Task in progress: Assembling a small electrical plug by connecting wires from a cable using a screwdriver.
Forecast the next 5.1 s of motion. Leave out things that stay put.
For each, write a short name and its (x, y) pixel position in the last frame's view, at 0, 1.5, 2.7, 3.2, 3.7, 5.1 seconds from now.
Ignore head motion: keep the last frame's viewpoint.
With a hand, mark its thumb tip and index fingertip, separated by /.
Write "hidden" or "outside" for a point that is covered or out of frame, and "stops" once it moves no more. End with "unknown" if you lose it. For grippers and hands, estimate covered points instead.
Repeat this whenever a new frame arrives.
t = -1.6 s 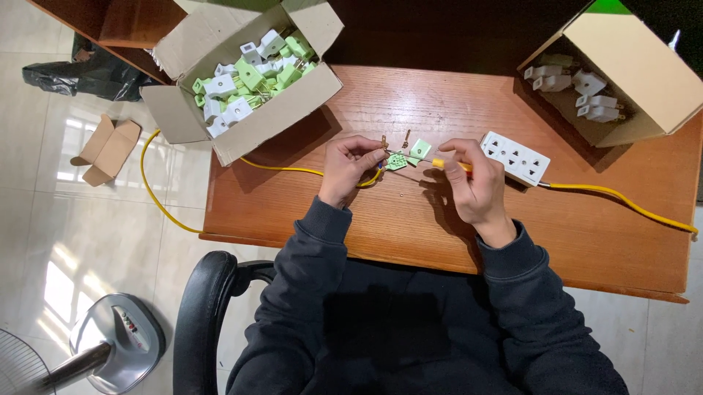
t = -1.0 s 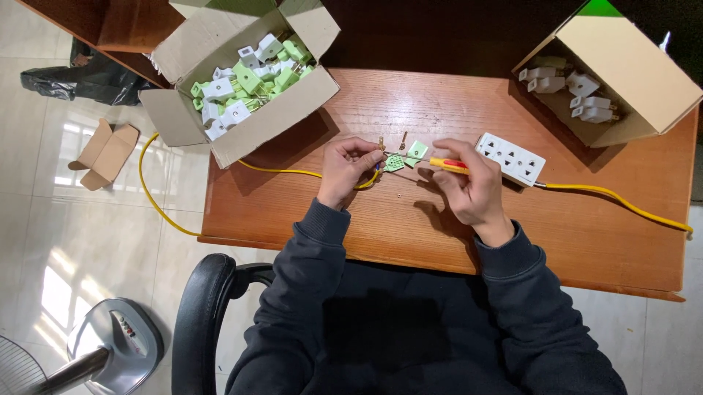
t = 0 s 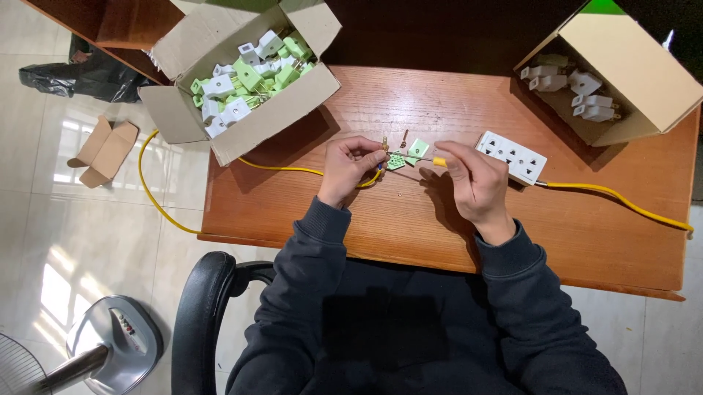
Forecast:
yellow and red screwdriver: (438, 161) (495, 136) (390, 118) (428, 196) hidden (465, 205)
brass plug pin: (384, 145) (391, 150) hidden (397, 133) stops
left hand: (388, 151)/(384, 143) (388, 154)/(387, 145) (378, 153)/(378, 134) (377, 159)/(380, 130) (388, 173)/(386, 132) (388, 175)/(386, 138)
right hand: (449, 158)/(436, 144) (466, 126)/(462, 136) (409, 128)/(400, 118) (426, 195)/(421, 184) (409, 173)/(409, 165) (393, 164)/(394, 162)

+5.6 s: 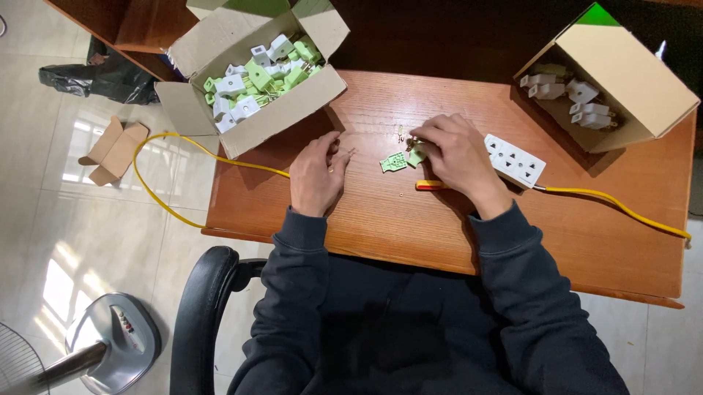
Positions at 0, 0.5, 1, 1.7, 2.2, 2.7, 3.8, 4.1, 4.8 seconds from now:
yellow and red screwdriver: (442, 185) (442, 185) (442, 185) (443, 182) (431, 162) (412, 142) (432, 150) stops
brass plug pin: (400, 134) (400, 134) (399, 135) (385, 154) (382, 162) (385, 160) (389, 165) stops
left hand: (347, 158)/(339, 134) (350, 164)/(344, 150) (379, 162)/(379, 151) (385, 154)/(378, 136) (379, 157)/(376, 147) (385, 163)/(385, 151) (389, 167)/(391, 155) stops
right hand: (420, 145)/(414, 136) (403, 130)/(406, 128) (413, 129)/(416, 128) (425, 194)/(424, 171) (445, 166)/(449, 150) (445, 148)/(450, 132) (427, 151)/(454, 148) (429, 152)/(456, 153) (433, 149)/(451, 148)

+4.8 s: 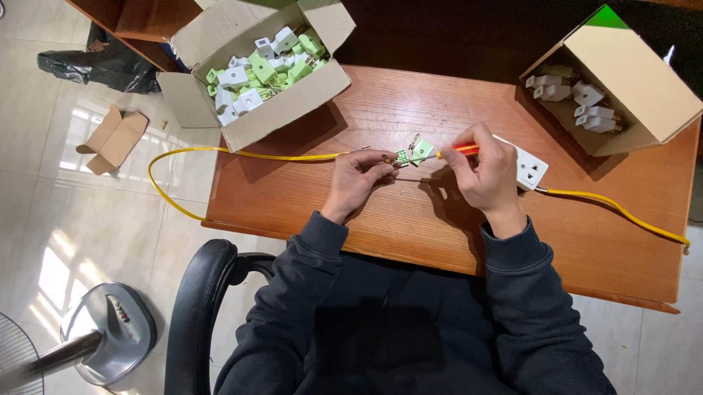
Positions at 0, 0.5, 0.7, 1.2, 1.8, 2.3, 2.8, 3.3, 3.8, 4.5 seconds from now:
yellow and red screwdriver: (445, 154) (444, 155) (444, 156) (446, 155) (441, 155) (466, 144) (477, 145) stops
left hand: (396, 167)/(398, 154) (396, 169)/(398, 155) (397, 171)/(400, 156) (394, 168)/(397, 149) (394, 167)/(396, 144) (382, 150)/(397, 138) (401, 157)/(404, 148) (401, 156)/(403, 147) (406, 159)/(407, 151) (398, 157)/(401, 150)
right hand: (437, 148)/(455, 147) (439, 155)/(455, 148) (432, 160)/(454, 139) (433, 155)/(462, 156) (435, 157)/(452, 149) (467, 139)/(481, 137) (477, 139)/(491, 139) stops

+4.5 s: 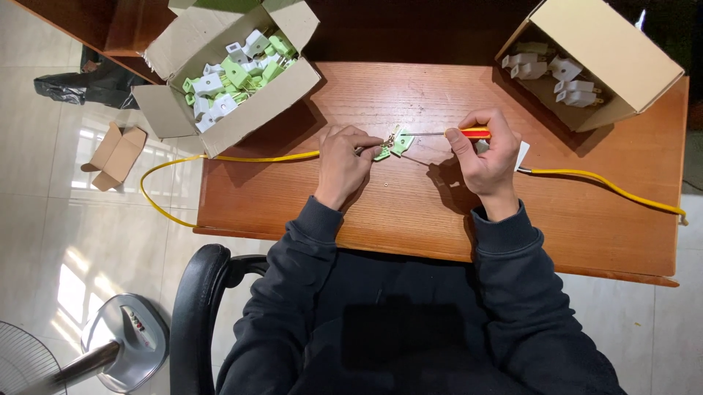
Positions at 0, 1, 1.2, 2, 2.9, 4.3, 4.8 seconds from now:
left hand: (379, 150)/(382, 142) (380, 149)/(383, 146) (378, 156)/(382, 154) (383, 155)/(385, 153) (384, 144)/(376, 133) (385, 136)/(386, 128) (391, 145)/(393, 132)
right hand: (448, 126)/(463, 128) (448, 127)/(462, 128) (447, 127)/(461, 127) (449, 124)/(466, 125) (453, 125)/(466, 124) (453, 142)/(455, 133) (453, 136)/(454, 130)

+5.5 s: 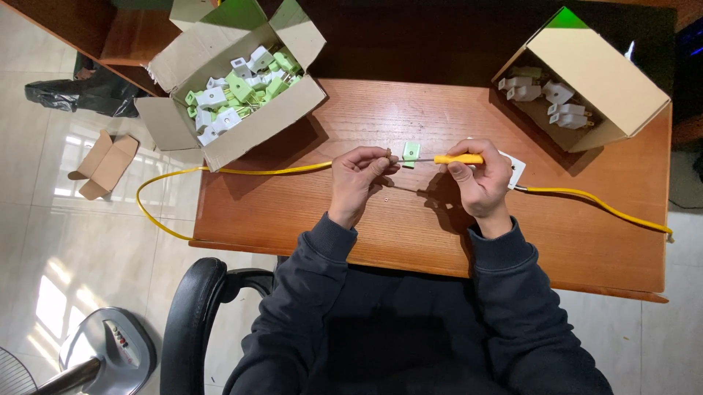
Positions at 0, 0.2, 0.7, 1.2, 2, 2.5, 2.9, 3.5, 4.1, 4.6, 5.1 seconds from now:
brass plug pin: (390, 156) (388, 156) (387, 154) (387, 150) (385, 151) (389, 155) (383, 155) (382, 154) (383, 156) (382, 157) (372, 148)
left hand: (388, 158)/(387, 152) (388, 158)/(385, 151) (391, 161)/(386, 153) (388, 162)/(383, 151) (394, 166)/(384, 154) (401, 170)/(389, 156) (397, 170)/(387, 158) (398, 170)/(388, 158) (398, 172)/(388, 159) (399, 173)/(390, 162) (375, 157)/(371, 147)
right hand: (448, 159)/(451, 153) (450, 158)/(451, 152) (452, 159)/(452, 153) (451, 160)/(452, 153) (455, 161)/(455, 153) (447, 159)/(450, 149) (436, 156)/(449, 153) (431, 163)/(452, 162) (430, 162)/(453, 148) (425, 168)/(450, 150) (449, 149)/(446, 151)

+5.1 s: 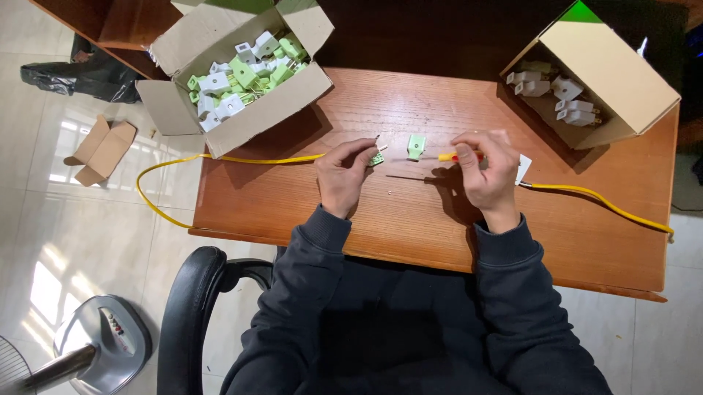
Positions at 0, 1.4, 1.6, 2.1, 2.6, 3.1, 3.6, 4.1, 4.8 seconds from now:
yellow and red screwdriver: (445, 157) (414, 180) (408, 183) (370, 180) stops
green plug cover half: (416, 145) (416, 145) (416, 145) (420, 150) (404, 149) (371, 157) (374, 157) (380, 154) (372, 150)
brass plug pin: (377, 139) (382, 148) (382, 149) (381, 148) (388, 149) hidden hidden hidden (368, 141)
left hand: (380, 149)/(376, 139) (375, 159)/(379, 157) (373, 163)/(380, 158) (380, 167)/(374, 135) (378, 168)/(376, 135) (359, 168)/(366, 132) (374, 168)/(373, 141) (384, 169)/(381, 149) (379, 164)/(373, 150)
right hand: (455, 143)/(452, 144) (412, 177)/(421, 172) (410, 178)/(421, 171) (428, 154)/(421, 148) (413, 156)/(414, 136) (382, 159)/(382, 147) (381, 168)/(382, 151) (382, 164)/(385, 145) (390, 197)/(395, 186)

